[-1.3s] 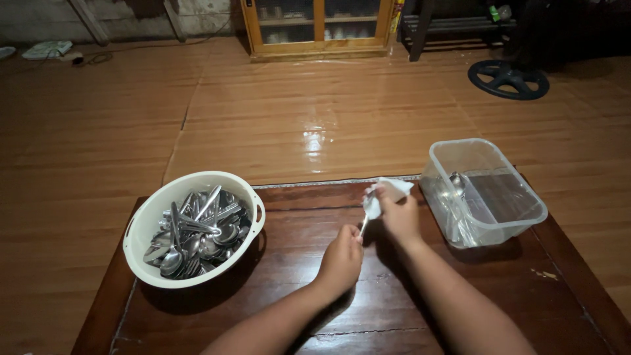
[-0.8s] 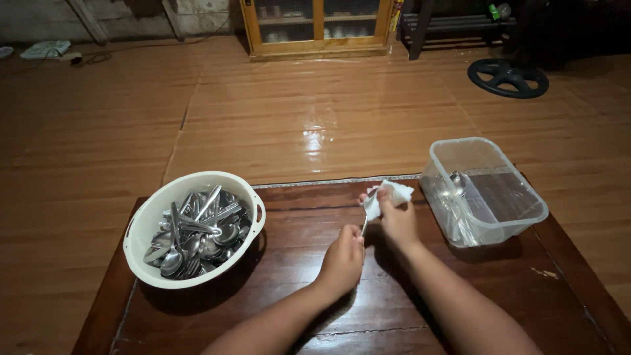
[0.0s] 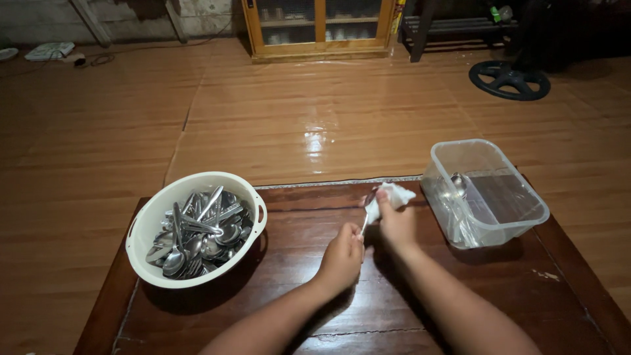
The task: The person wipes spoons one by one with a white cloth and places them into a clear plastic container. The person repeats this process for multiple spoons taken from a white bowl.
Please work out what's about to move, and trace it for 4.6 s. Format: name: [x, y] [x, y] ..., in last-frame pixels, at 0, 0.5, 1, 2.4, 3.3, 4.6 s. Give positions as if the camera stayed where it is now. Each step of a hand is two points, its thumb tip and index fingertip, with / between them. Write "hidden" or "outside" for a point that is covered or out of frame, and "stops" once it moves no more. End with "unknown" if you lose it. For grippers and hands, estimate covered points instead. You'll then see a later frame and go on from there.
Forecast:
metal spoon: [365, 225] [357, 224] [357, 225] [364, 225] [355, 207] [355, 217]
white cloth: [388, 199] [374, 204] [374, 203] [388, 198] [403, 187] [374, 193]
left hand: [358, 238]/[361, 237] [353, 235]/[356, 237] [354, 237]/[356, 237] [358, 238]/[360, 240] [346, 225]/[350, 231] [348, 226]/[356, 237]
right hand: [379, 196]/[376, 196] [358, 201]/[361, 205] [367, 202]/[360, 206] [370, 187]/[368, 191] [407, 177]/[399, 181] [374, 203]/[373, 194]

